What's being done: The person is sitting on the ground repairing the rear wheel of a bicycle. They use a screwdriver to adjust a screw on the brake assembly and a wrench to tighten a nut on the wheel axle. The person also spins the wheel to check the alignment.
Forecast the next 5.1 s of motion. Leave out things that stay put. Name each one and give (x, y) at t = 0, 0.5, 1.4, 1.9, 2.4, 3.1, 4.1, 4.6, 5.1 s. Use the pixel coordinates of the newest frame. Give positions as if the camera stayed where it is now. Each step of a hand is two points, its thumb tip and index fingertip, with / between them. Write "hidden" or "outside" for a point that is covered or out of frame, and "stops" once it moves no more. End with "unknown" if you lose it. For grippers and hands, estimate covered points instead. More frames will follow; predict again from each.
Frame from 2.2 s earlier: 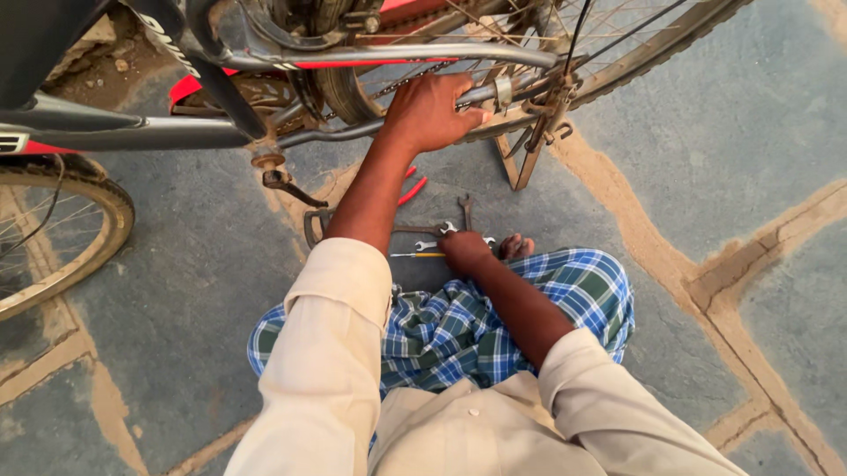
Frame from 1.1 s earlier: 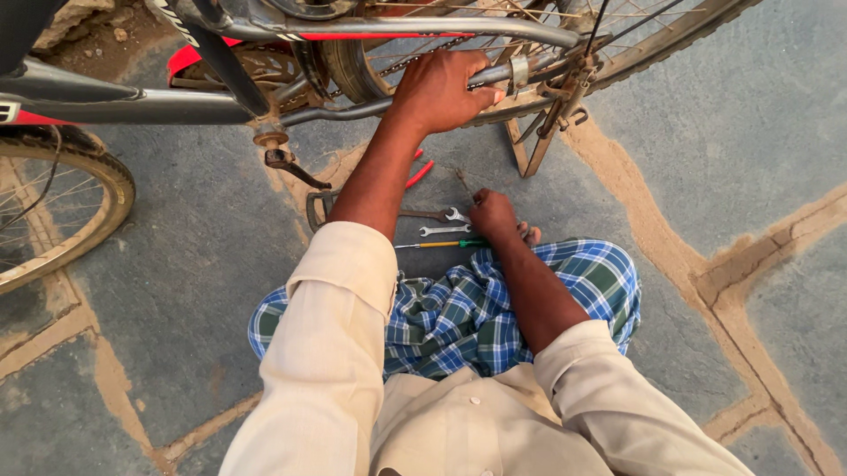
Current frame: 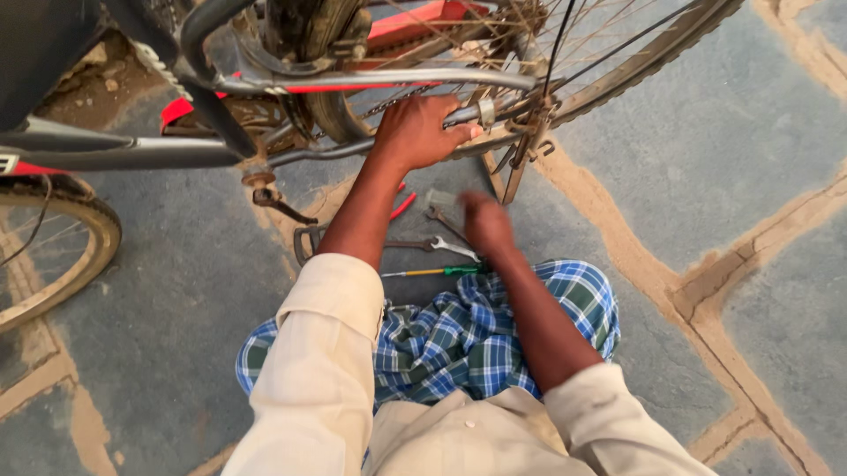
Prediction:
dark rusty open-ended wrench: (454, 230) (454, 230) (454, 230) (446, 223) (534, 160) (526, 148) (561, 189) (573, 156) (583, 161)
small silver wrench: (446, 200) (541, 115) (426, 266) stops
left hand: (479, 132)/(457, 109) (480, 129)/(459, 113) (477, 133)/(461, 108) (484, 135)/(462, 105) (501, 122)/(498, 92) (502, 121)/(485, 95) (495, 131)/(482, 103) stops
right hand: (470, 204)/(461, 196) (565, 131)/(560, 118) (437, 256)/(441, 254) (459, 228)/(458, 222) (541, 180)/(547, 167) (534, 185)/(534, 163) (532, 179)/(544, 175) (554, 144)/(567, 144) (576, 144)/(583, 154)

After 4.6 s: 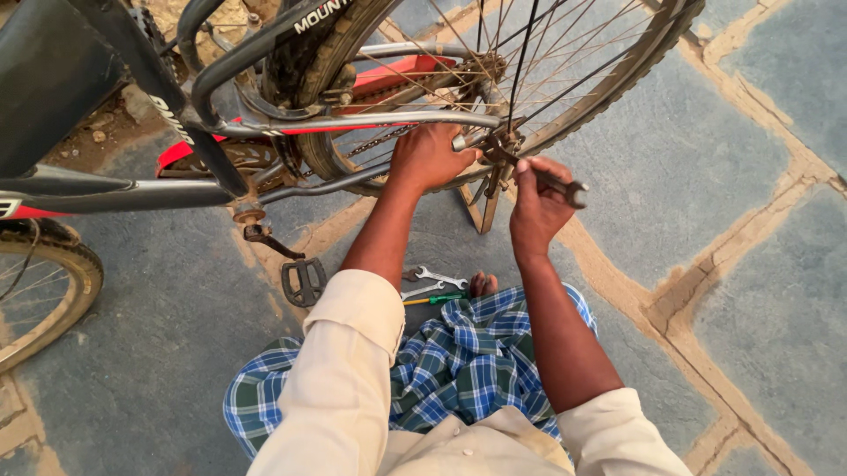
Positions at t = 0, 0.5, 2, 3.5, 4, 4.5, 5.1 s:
dark rusty open-ended wrench: (540, 175) (549, 179) (525, 174) (520, 142) (507, 153) (516, 193) (513, 218)
left hand: (478, 157)/(456, 134) (473, 156)/(455, 132) (469, 158)/(456, 139) (463, 158)/(453, 130) (471, 170)/(461, 133) (468, 192)/(480, 159) (469, 197)/(468, 183)
right hand: (523, 166)/(534, 165) (542, 165)/(550, 173) (496, 159)/(502, 154) (494, 139)/(494, 139) (483, 159)/(487, 165) (524, 190)/(514, 182) (520, 198)/(504, 202)

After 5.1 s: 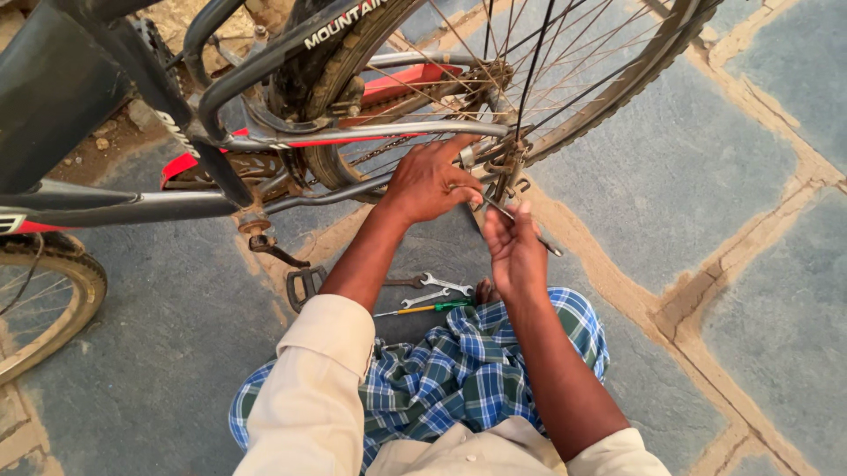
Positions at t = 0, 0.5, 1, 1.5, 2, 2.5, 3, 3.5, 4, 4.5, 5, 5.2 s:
dark rusty open-ended wrench: (520, 226) (538, 213) (531, 207) (539, 171) (517, 208) (542, 178) (538, 202) (540, 193) (536, 206) (547, 184) (533, 201) (538, 198)
left hand: (477, 206)/(476, 191) (477, 191)/(466, 146) (473, 179)/(476, 138) (474, 174)/(474, 140) (473, 172)/(461, 146) (474, 177)/(464, 145) (475, 173)/(460, 147) (477, 169)/(462, 138) (475, 163)/(470, 150) (472, 164)/(468, 146) (471, 172)/(465, 147) (468, 170)/(463, 149)
right hand: (528, 207)/(512, 210) (534, 215)/(536, 205) (525, 199)/(527, 188) (529, 166)/(527, 162) (512, 201)/(514, 194) (530, 174)/(527, 166) (524, 188)/(524, 177) (529, 185)/(528, 173) (526, 188)/(524, 175) (535, 182)/(533, 170) (524, 193)/(525, 186) (528, 186)/(527, 176)

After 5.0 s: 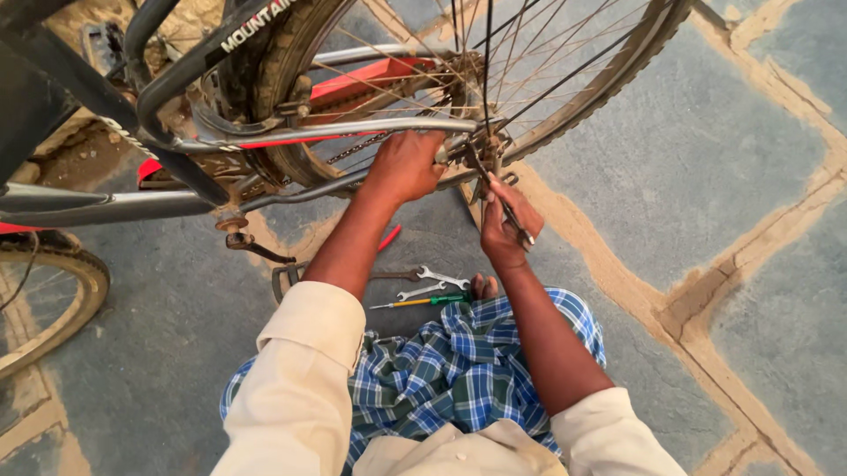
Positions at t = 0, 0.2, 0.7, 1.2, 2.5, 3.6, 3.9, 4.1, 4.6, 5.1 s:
dark rusty open-ended wrench: (502, 201) (505, 198) (487, 202) (479, 244) (478, 215) (478, 210) (486, 200) (488, 202) (472, 190) (494, 196)
right hand: (494, 193)/(493, 185) (495, 186)/(492, 176) (469, 191)/(467, 187) (474, 234)/(468, 235) (490, 213)/(470, 205) (485, 212)/(478, 189) (501, 194)/(489, 177) (511, 202)/(491, 185) (474, 212)/(475, 177) (523, 192)/(491, 174)

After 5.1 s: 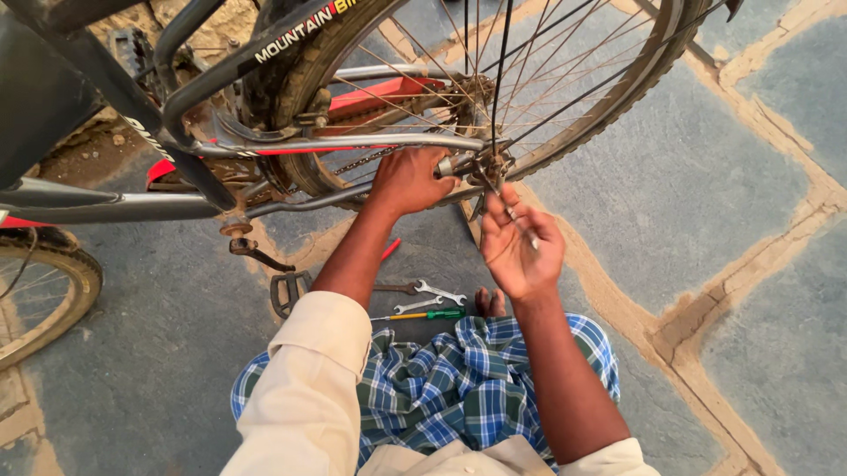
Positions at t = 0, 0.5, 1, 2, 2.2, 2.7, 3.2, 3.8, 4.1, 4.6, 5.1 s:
dark rusty open-ended wrench: (506, 206) (496, 199) (537, 210) (506, 222) (496, 225) (533, 173) (502, 216) (504, 222) (500, 226) (503, 217) (503, 217)
right hand: (535, 203)/(503, 185) (489, 215)/(493, 205) (521, 203)/(538, 201) (492, 199)/(496, 192) (484, 198)/(487, 189) (505, 167)/(503, 161) (489, 195)/(488, 187) stops

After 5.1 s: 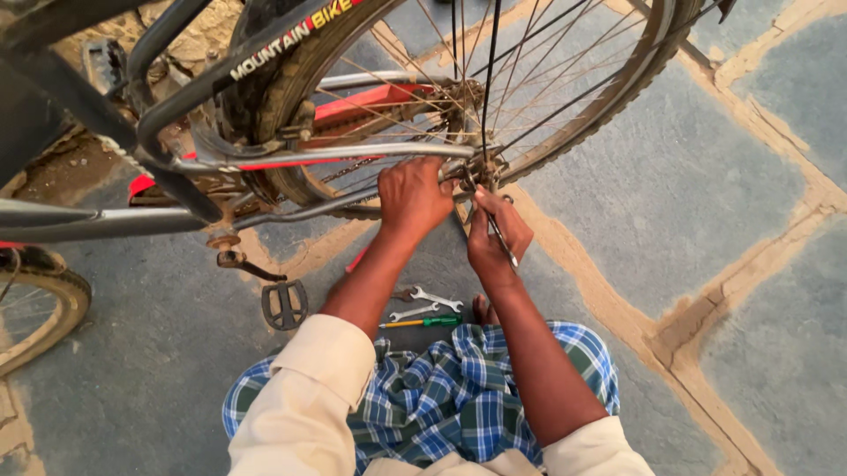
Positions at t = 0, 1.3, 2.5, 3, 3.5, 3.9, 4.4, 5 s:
dark rusty open-ended wrench: (494, 225) (510, 222) (498, 228) (493, 226) (455, 267) (449, 285) (453, 278) (453, 278)
green and yellow screwdriver: (421, 323) (421, 323) (421, 323) (421, 323) (421, 323) (421, 323) (406, 333) (399, 314)
left hand: (454, 181)/(437, 170) (458, 184)/(444, 165) (449, 189)/(440, 161) (453, 186)/(442, 166) (449, 197)/(440, 171) (438, 211)/(433, 163) (368, 277)/(361, 252) (383, 293)/(381, 283)
right hand: (480, 202)/(479, 195) (490, 197)/(488, 188) (480, 206)/(478, 197) (479, 205)/(474, 198) (433, 279)/(437, 282) (446, 278)/(458, 276) (431, 327)/(428, 323) (418, 320)/(418, 302)

